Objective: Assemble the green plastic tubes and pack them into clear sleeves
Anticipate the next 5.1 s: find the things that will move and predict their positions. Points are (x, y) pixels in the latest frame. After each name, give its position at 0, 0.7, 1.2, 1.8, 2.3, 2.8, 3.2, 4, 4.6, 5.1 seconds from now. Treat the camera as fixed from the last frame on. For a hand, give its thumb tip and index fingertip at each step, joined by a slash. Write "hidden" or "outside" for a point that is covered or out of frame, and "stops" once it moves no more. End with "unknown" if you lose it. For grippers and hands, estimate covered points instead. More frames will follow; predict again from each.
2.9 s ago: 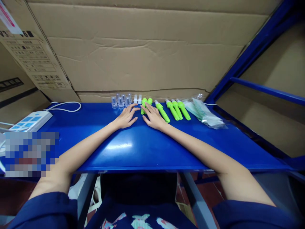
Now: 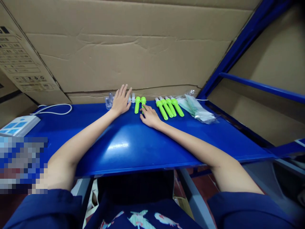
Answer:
green plastic tube: (143, 103) (143, 103) (143, 103) (143, 103) (146, 105) (145, 107) (145, 107) (140, 110) stops
small translucent white cap: (129, 99) (129, 99) (129, 99) hidden hidden (130, 112) (129, 113) (128, 111) (130, 112) (131, 111)
left hand: (132, 102)/(133, 89) (123, 100)/(125, 98) (127, 100)/(126, 96) (130, 97)/(131, 96) (135, 107)/(134, 106) (128, 114)/(133, 107) (130, 115)/(132, 112) (131, 112)/(131, 109) (133, 114)/(133, 110) (137, 115)/(138, 108)

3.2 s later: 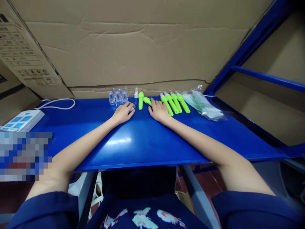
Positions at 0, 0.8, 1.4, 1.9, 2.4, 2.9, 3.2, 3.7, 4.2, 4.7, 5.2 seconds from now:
green plastic tube: (149, 102) (144, 106) (143, 107) (144, 106) (143, 110) (144, 111) (142, 111) (142, 111) (143, 112) (144, 106) (142, 110)
left hand: (134, 111)/(135, 108) (134, 108)/(135, 105) (137, 110)/(137, 105) (140, 110)/(142, 103) (139, 114)/(139, 105) (139, 115)/(139, 108) (139, 115)/(140, 108) (140, 116)/(139, 109) (140, 115)/(139, 109) (136, 108)/(136, 103) (140, 114)/(137, 104)
right hand: (150, 107)/(151, 99) (148, 106)/(144, 103) (145, 108)/(142, 104) (146, 107)/(144, 104) (143, 112)/(143, 106) (143, 113)/(142, 110) (144, 111)/(143, 111) (145, 112)/(143, 112) (145, 112)/(143, 111) (146, 109)/(147, 102) (144, 113)/(143, 109)

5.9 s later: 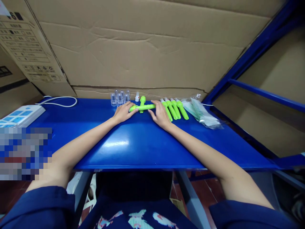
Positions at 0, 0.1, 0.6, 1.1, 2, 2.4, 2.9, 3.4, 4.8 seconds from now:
green plastic tube: (143, 107) (144, 108) (144, 110) (143, 110) (140, 115) (140, 114) (141, 115) (147, 112) (161, 106)
small translucent white cap: hidden hidden hidden hidden hidden hidden hidden (137, 108) (157, 99)
left hand: (138, 109)/(136, 107) (138, 110)/(136, 107) (139, 114)/(136, 103) (138, 114)/(138, 108) (139, 118)/(141, 105) (139, 118)/(141, 106) (139, 119)/(142, 108) (138, 114)/(141, 101) (140, 126)/(140, 115)
right hand: (149, 110)/(150, 102) (149, 110)/(150, 102) (150, 109)/(149, 104) (150, 108)/(149, 104) (141, 120)/(133, 114) (142, 120)/(133, 115) (144, 121)/(133, 115) (148, 118)/(137, 109) (158, 112)/(156, 100)

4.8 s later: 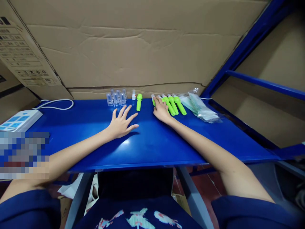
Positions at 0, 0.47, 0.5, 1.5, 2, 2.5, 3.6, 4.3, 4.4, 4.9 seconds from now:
green plastic tube: (139, 102) (139, 102) (139, 102) (139, 104) (141, 110) (135, 113) (140, 109) stops
small translucent white cap: (134, 95) (134, 95) (134, 95) (133, 98) (132, 99) (130, 102) (130, 106) stops
left hand: (137, 125)/(137, 113) (138, 103)/(139, 95) (137, 102)/(139, 95) (135, 96)/(138, 95) (132, 99)/(129, 97) (127, 100)/(129, 100) (130, 103)/(131, 102) (133, 106)/(133, 103) stops
right hand: (155, 109)/(153, 97) (151, 107)/(152, 96) (151, 106)/(153, 96) (140, 98)/(140, 96) (137, 108)/(137, 101) (135, 115)/(131, 106) (143, 112)/(136, 105) stops

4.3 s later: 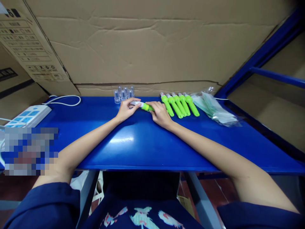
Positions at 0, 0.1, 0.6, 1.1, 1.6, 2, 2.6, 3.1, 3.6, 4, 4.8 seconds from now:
left hand: (142, 104)/(141, 101) (142, 104)/(141, 101) (143, 106)/(141, 102) (144, 111)/(144, 100) stops

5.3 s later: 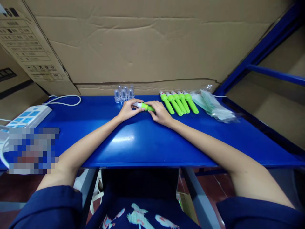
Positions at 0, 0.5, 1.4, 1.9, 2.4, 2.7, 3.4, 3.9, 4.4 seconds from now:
green plastic tube: (151, 109) (150, 108) (146, 111) (148, 121) (154, 117) (158, 113) (161, 105) (161, 105) hidden
small translucent white cap: (139, 105) (138, 103) (136, 104) (140, 103) (145, 103) (152, 99) (154, 94) stops
left hand: (146, 109)/(144, 102) (145, 108)/(143, 102) (145, 109)/(141, 97) (144, 107)/(142, 96) (143, 103)/(144, 97) (139, 104)/(142, 103) (131, 100)/(133, 88) (132, 100)/(133, 90) (135, 103)/(134, 94)
right hand: (149, 111)/(143, 104) (148, 110)/(143, 104) (148, 113)/(138, 103) (143, 114)/(141, 105) (149, 111)/(146, 105) (154, 106)/(152, 101) (165, 91)/(163, 88) (166, 95)/(163, 91) (152, 101)/(152, 96)

